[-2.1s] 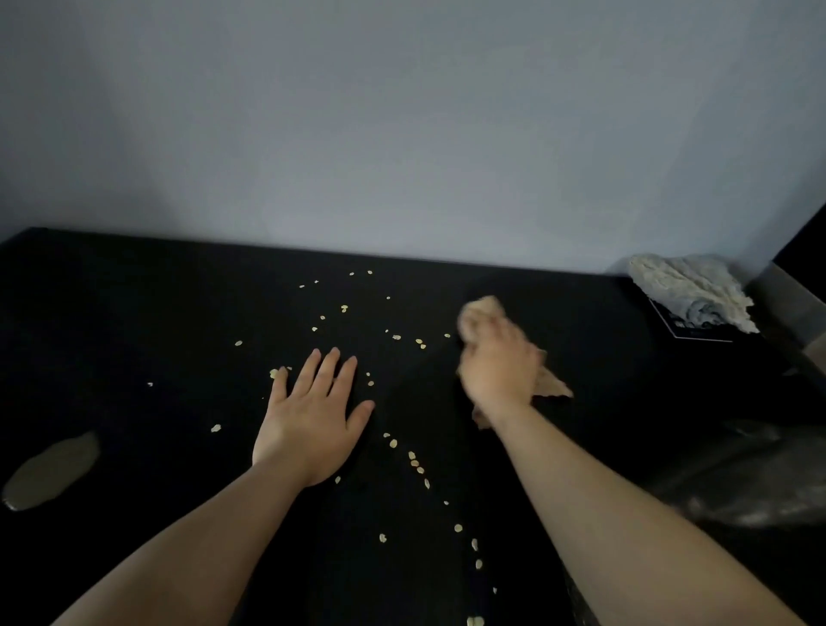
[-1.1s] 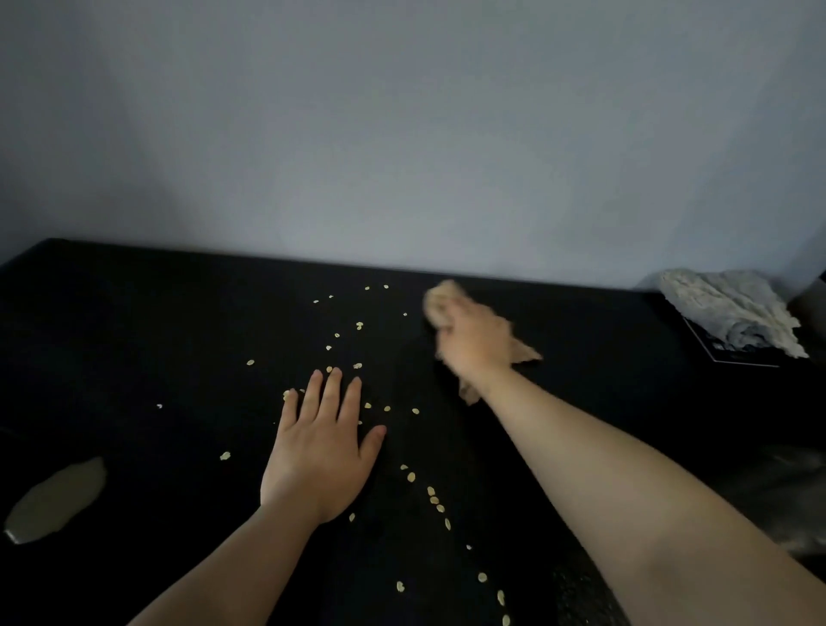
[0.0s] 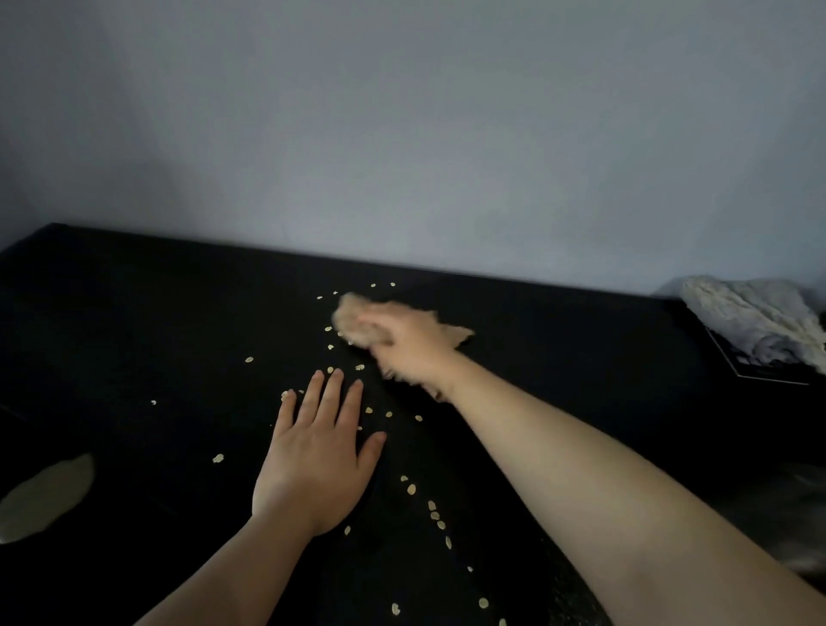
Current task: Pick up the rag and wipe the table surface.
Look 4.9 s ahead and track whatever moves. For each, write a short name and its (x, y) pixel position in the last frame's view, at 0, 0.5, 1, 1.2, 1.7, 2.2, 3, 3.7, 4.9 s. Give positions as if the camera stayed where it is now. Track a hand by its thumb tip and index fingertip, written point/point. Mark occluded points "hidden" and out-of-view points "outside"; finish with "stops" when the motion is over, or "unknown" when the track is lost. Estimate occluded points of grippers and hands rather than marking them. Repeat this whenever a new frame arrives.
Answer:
beige rag: (361, 324) (379, 364) (392, 417) (543, 373) (413, 385) (408, 382) (443, 325) (379, 296) (328, 321)
left hand: (379, 430)/(358, 361) (387, 418)/(356, 364) (370, 416)/(355, 365) (369, 413)/(357, 367) (370, 413)/(355, 368) (350, 405)/(349, 362) (262, 350)/(251, 311) (259, 349)/(251, 310) (245, 340)/(249, 307)
right hand: (380, 345)/(358, 314) (400, 380)/(378, 349) (411, 451)/(388, 414) (534, 397)/(546, 361) (422, 416)/(406, 371) (420, 405)/(410, 365) (437, 344)/(446, 317) (377, 315)/(383, 289) (353, 343)/(330, 319)

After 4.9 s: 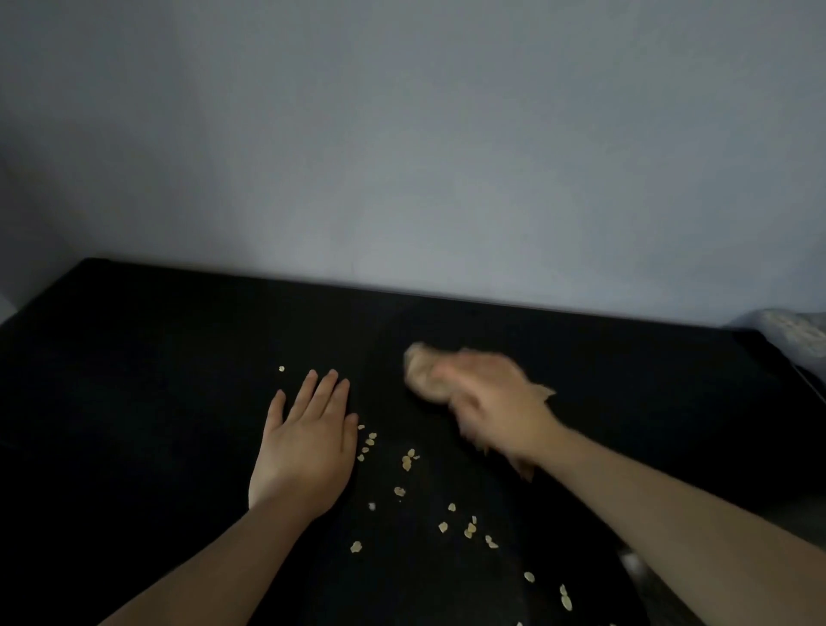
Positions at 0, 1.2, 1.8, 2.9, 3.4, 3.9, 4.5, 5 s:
beige rag: (429, 372) (349, 370) (301, 358) (400, 295) (364, 303) (262, 335) (242, 307) (299, 302)
left hand: (350, 401)/(343, 359) (256, 376)/(239, 329) (245, 376)/(229, 337) (235, 370)/(229, 333) (224, 368)/(232, 337) (152, 366)/(139, 327) (143, 361)/(138, 323) (143, 365)/(137, 324)
right hand: (459, 396)/(429, 370) (365, 393)/(345, 359) (328, 376)/(300, 353) (391, 313)/(402, 284) (362, 322)/(365, 294) (273, 357)/(260, 334) (257, 320)/(243, 305) (297, 314)/(302, 290)

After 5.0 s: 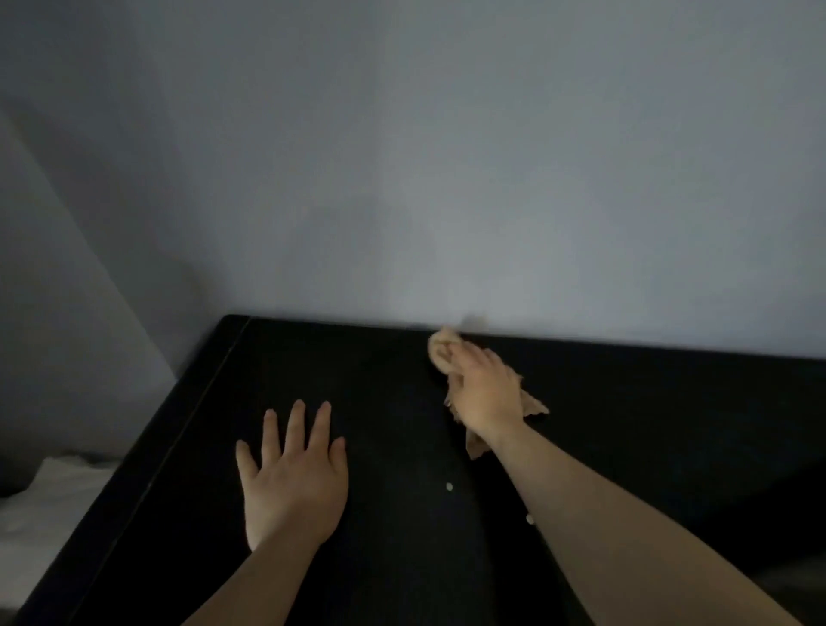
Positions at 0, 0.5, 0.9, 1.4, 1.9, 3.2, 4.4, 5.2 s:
beige rag: (448, 354) (441, 342) (429, 347) (380, 354) (280, 406) (212, 372) (182, 431) (220, 463)
left hand: (335, 428)/(316, 386) (333, 428)/(315, 386) (337, 429)/(319, 386) (264, 419)/(247, 374) (251, 410)/(236, 369) (173, 427)/(170, 378) (181, 456)/(150, 411) (160, 517)/(144, 461)
right hand: (451, 366)/(446, 340) (442, 359)/(441, 326) (432, 362)/(432, 330) (383, 377)/(373, 350) (303, 426)/(281, 409) (230, 378)/(208, 362) (197, 461)/(173, 448) (229, 504)/(199, 457)

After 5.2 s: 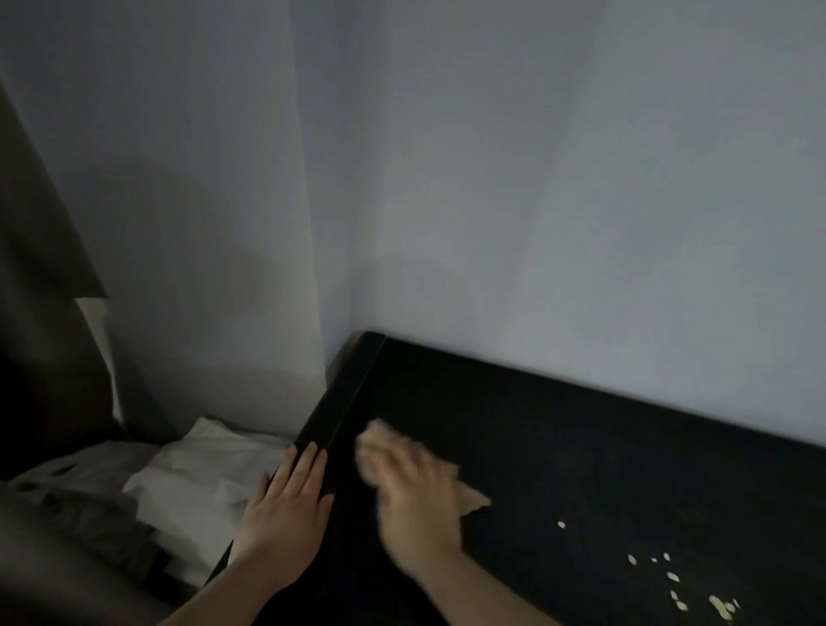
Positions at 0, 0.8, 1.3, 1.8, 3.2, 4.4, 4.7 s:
beige rag: (379, 450) (413, 419) (426, 441) (560, 477) (603, 472) (402, 464) (450, 440)
left hand: (340, 481)/(321, 436) (275, 545)/(254, 484) (279, 540)/(269, 484) (449, 540)/(434, 484) (541, 508)/(528, 457) (367, 513)/(357, 450) (361, 524)/(357, 460)
right hand: (385, 484)/(364, 442) (404, 442)/(406, 400) (419, 471)/(420, 430) (542, 503)/(554, 458) (612, 496)/(601, 459) (414, 489)/(394, 453) (450, 464)/(438, 428)

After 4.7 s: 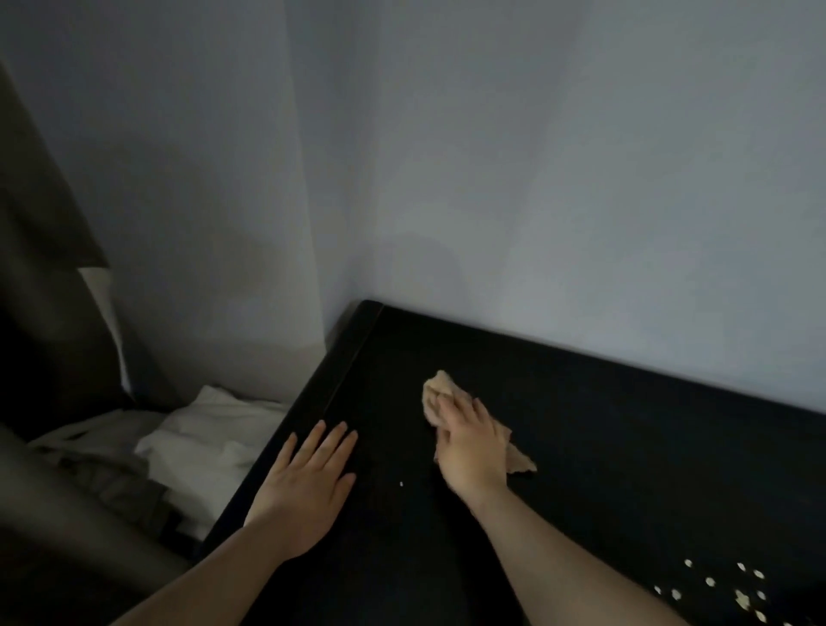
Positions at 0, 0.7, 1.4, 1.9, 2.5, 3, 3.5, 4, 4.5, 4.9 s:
beige rag: (443, 399) (355, 436) (288, 526) (263, 571) outside outside outside outside outside outside
left hand: (356, 471)/(353, 416) (293, 477)/(290, 427) (255, 524)/(270, 462) (250, 549)/(265, 488) (220, 585)/(244, 516) (204, 612)/(230, 546) outside/(198, 590) outside outside outside
right hand: (443, 420)/(431, 388) (370, 453)/(357, 423) (292, 557)/(273, 509) (264, 607)/(258, 544) outside outside outside outside outside outside

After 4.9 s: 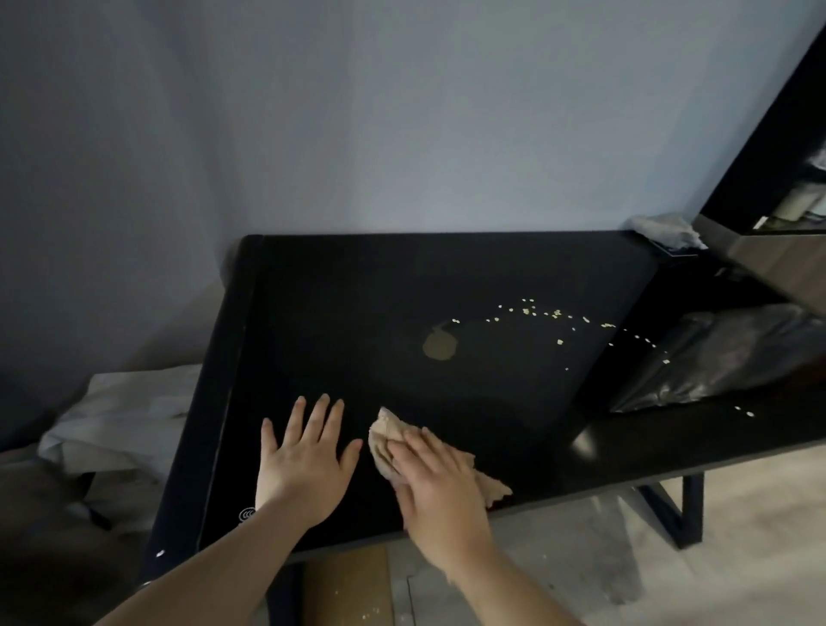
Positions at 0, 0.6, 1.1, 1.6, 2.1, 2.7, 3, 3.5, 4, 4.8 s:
beige rag: (391, 439) (468, 383) (462, 379) (355, 394) (357, 354) (436, 323) (366, 358) (390, 371) (447, 381) (566, 408)
left hand: (355, 430)/(335, 388) (345, 403)/(332, 367) (344, 401)/(333, 366) (331, 387)/(325, 353) (329, 381)/(312, 349) (344, 374)/(331, 341) (345, 370)/(333, 337) (354, 374)/(343, 343) (411, 382)/(399, 350) (506, 398)/(488, 366)
right hand: (392, 488)/(382, 444) (463, 413)/(464, 377) (445, 408)/(446, 390) (349, 437)/(339, 417) (366, 382)/(353, 361) (436, 339)/(434, 321) (366, 398)/(359, 367) (392, 417)/(381, 379) (450, 418)/(438, 386) (557, 457)/(554, 413)

